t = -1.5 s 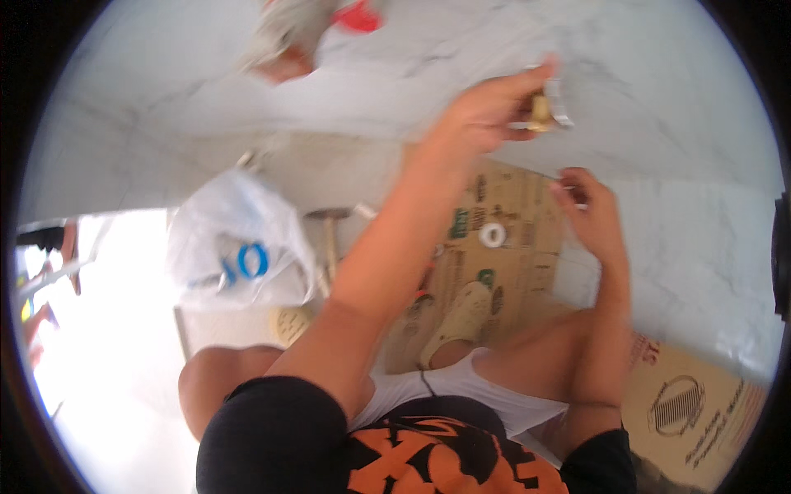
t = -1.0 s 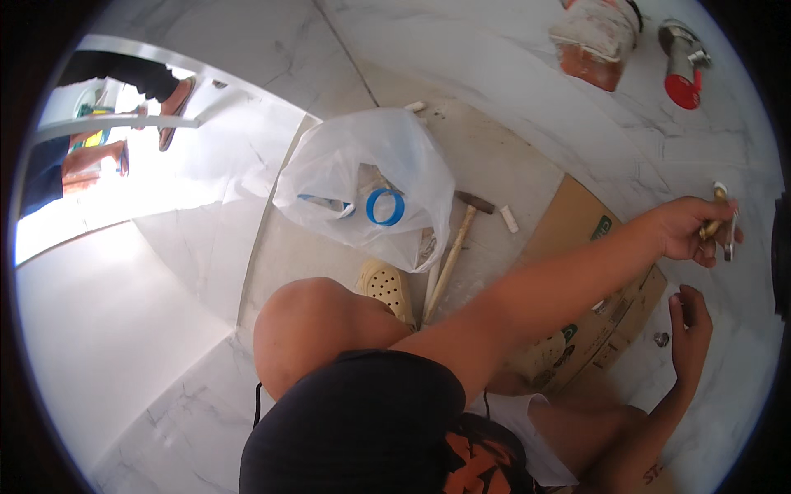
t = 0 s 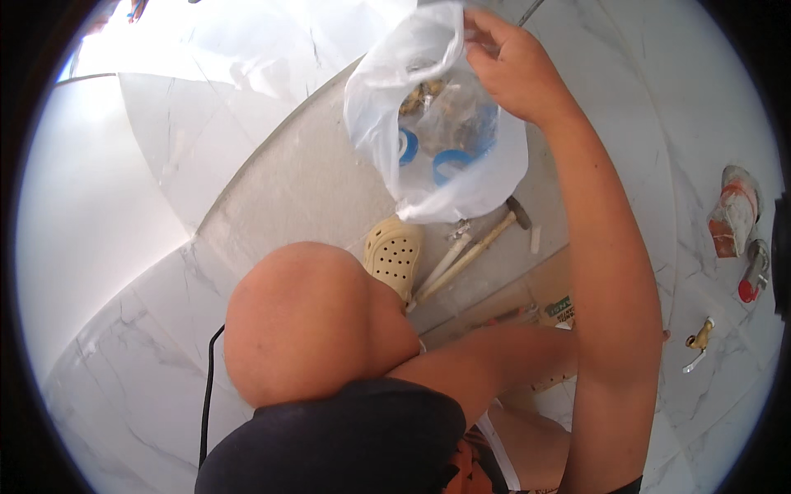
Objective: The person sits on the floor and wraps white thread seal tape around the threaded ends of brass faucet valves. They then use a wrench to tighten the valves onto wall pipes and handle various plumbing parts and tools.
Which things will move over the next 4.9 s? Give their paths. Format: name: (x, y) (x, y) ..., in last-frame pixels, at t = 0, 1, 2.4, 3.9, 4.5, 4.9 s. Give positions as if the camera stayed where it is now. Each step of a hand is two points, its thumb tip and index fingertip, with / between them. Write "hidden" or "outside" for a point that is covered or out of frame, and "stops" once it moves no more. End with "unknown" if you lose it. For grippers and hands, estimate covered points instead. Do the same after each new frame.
white plastic bag of plumbing parts: (435, 123) (451, 141) (453, 141) (456, 165) (479, 155) (479, 155)
left hand: (706, 347)/(694, 364) (685, 370)/(675, 383) (445, 190)/(429, 183) (418, 126)/(438, 106) (685, 301)/(655, 323) (690, 298)/(703, 335)
right hand: (464, 65)/(451, 29) (511, 143)/(501, 120) (482, 170)/(468, 147) (499, 202)/(487, 178) (550, 373)/(553, 349) (542, 370)/(547, 350)

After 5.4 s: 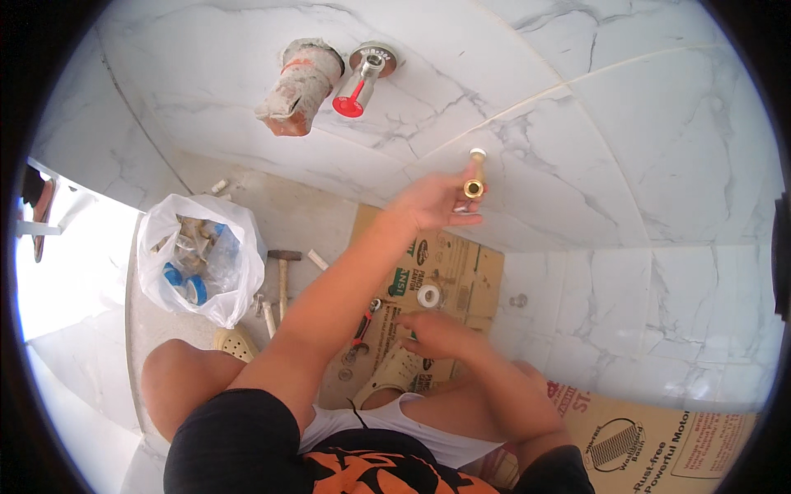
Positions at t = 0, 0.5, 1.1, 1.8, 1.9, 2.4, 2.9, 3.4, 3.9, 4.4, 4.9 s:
brass faucet with chrome lever: (475, 179) (475, 176) (475, 177) (484, 173) (491, 174) (487, 178) (487, 173) (483, 182) stops
left hand: (473, 160)/(484, 186) (450, 155)/(491, 179) (445, 150)/(474, 159) (470, 150)/(507, 167) (475, 158)/(509, 164) (511, 156)/(508, 185) (487, 146)/(521, 166) (502, 157)/(491, 184) (494, 160)/(485, 188) (457, 162)/(480, 174) (478, 163)/(491, 190)
right hand: (405, 345)/(398, 324) (385, 343)/(380, 322) (387, 351)/(386, 336) (402, 346)/(400, 328) (399, 346)/(396, 324) (408, 348)/(404, 331) (407, 355)/(403, 337) (405, 355)/(400, 336) (399, 357)/(400, 341) (405, 358)/(399, 340) (406, 355)/(404, 341)

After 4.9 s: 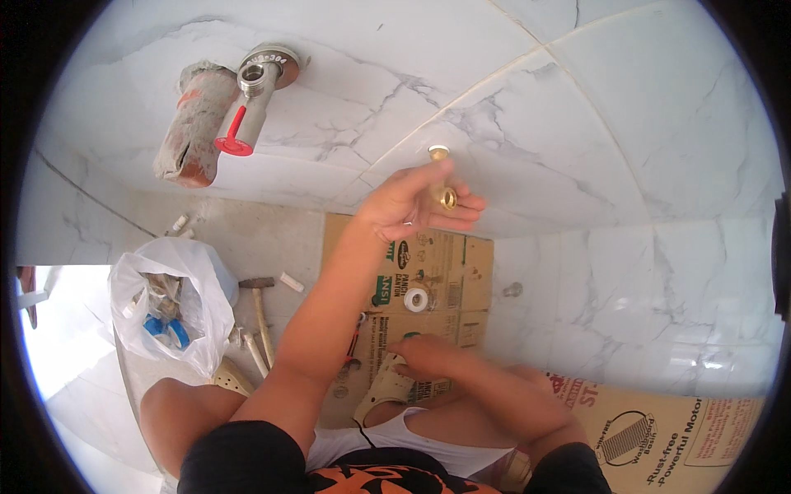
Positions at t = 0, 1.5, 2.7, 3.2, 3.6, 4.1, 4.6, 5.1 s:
brass faucet with chrome lever: (444, 185) (438, 174) (458, 191) (460, 191) (464, 193) (441, 180) stops
red and black adjustable wrench: (352, 346) (352, 346) (352, 346) (352, 346) (352, 346) (352, 346) (352, 346) (379, 328)
left hand: (443, 158)/(462, 188) (415, 145)/(451, 174) (430, 139)/(442, 171) (427, 126)/(438, 168) (401, 122)/(447, 160) (402, 154)/(428, 167) (262, 342)/(256, 326) (188, 276)/(183, 245)
right hand: (397, 370)/(393, 354) (397, 375)/(396, 360) (393, 376)/(396, 367) (391, 374)/(392, 363) (392, 368)/(395, 358) (392, 359)/(388, 347) (409, 307)/(416, 314) (368, 323)/(377, 323)

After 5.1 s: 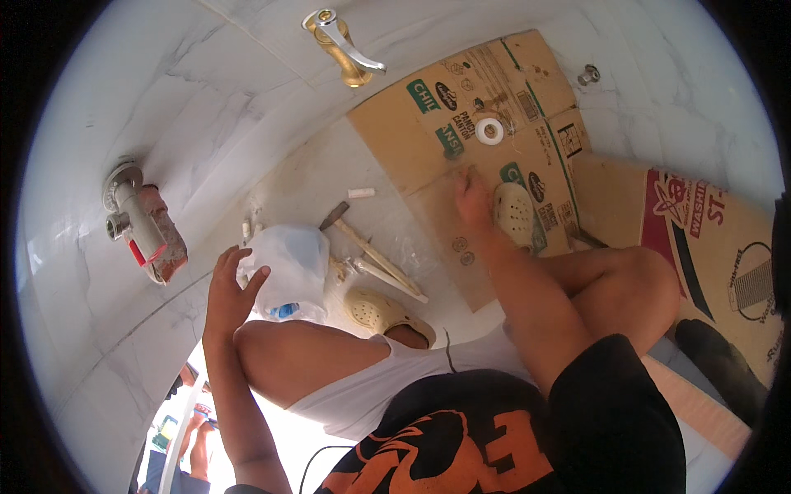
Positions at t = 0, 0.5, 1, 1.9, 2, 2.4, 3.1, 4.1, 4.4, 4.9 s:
wooden-handled hammer: (371, 252) (371, 252) (371, 252) (398, 231) (392, 224) (391, 225) (360, 170) (283, 235) (267, 258) (280, 288)
short white pipe: (391, 279) (391, 279) (391, 279) (428, 227) (429, 222) (425, 220) (415, 190) (356, 270) (292, 269) (336, 313)
red and black adjustable wrench: (465, 183) (472, 137) (433, 169) (366, 229) (364, 226) (365, 235) (356, 186) (298, 264) (277, 277) (255, 315)
white thread seal tape roll: (489, 131) (462, 141) hidden hidden hidden hidden hidden hidden hidden hidden
small metal valve fitting: (342, 267) (342, 267) (342, 267) (288, 277) (282, 278) (260, 283) hidden hidden hidden hidden
left hand: (267, 271)/(249, 253) (337, 209)/(326, 207) (329, 178)/(329, 185) (368, 257)/(337, 240) (378, 263)/(351, 245) (289, 320)/(273, 300) (426, 231)/(398, 233) (284, 300)/(254, 285) (275, 324)/(269, 317) (334, 299)/(331, 279)
right hand: (458, 179)/(467, 173) (449, 153)/(467, 131) (384, 246)/(397, 222) (382, 239)/(390, 223) (389, 233)/(396, 221) (387, 229)/(392, 222) (369, 184)/(368, 164) (297, 262)/(304, 236) (292, 271)/(291, 252) (305, 296)/(308, 283)

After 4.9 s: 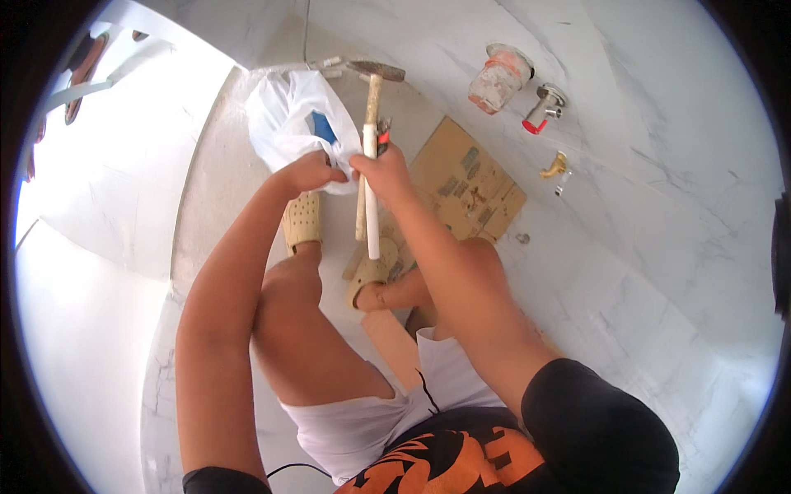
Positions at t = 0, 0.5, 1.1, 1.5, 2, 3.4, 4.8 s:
white plastic bag of plumbing parts: (300, 126) (273, 156) (206, 421) (115, 332) hidden hidden hidden
wooden-handled hammer: (368, 138) (382, 206) (542, 315) (424, 271) hidden hidden hidden
short white pipe: (372, 195) (424, 280) (456, 303) (499, 335) hidden hidden hidden
red and black adjustable wrench: (383, 138) (390, 200) hidden hidden hidden hidden hidden
left hand: (335, 179)/(335, 163) (278, 241)/(260, 224) outside (121, 428)/(126, 395) unknown
right hand: (350, 158)/(356, 153) (377, 233)/(386, 220) (546, 330)/(549, 326) (450, 307)/(456, 278) unknown

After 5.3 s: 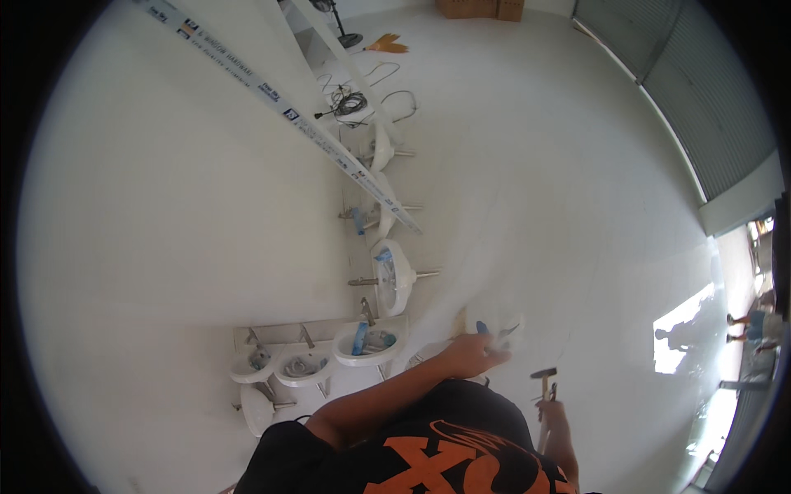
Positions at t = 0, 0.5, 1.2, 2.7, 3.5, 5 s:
white plastic bag of plumbing parts: (494, 331) (504, 162) (472, 45) (334, 15) (252, 62) (275, 155)
wooden-handled hammer: (545, 403) (580, 256) (573, 103) hidden (269, 52) (240, 188)
short white pipe: (544, 432) (589, 284) (587, 115) hidden (275, 39) (221, 184)
red and black adjustable wrench: (554, 394) (584, 247) (573, 98) hidden (265, 52) (239, 191)
left hand: (508, 355)/(485, 354) (533, 165)/(512, 180) (485, 37)/(481, 51) (332, 11)/(337, 19) (253, 54)/(259, 58) (264, 147)/(269, 144)
right hand: (536, 405)/(539, 407) (578, 322)/(581, 324) (571, 107)/(574, 109) (412, 18)/(415, 17) (272, 51)/(271, 52) (237, 182)/(237, 191)

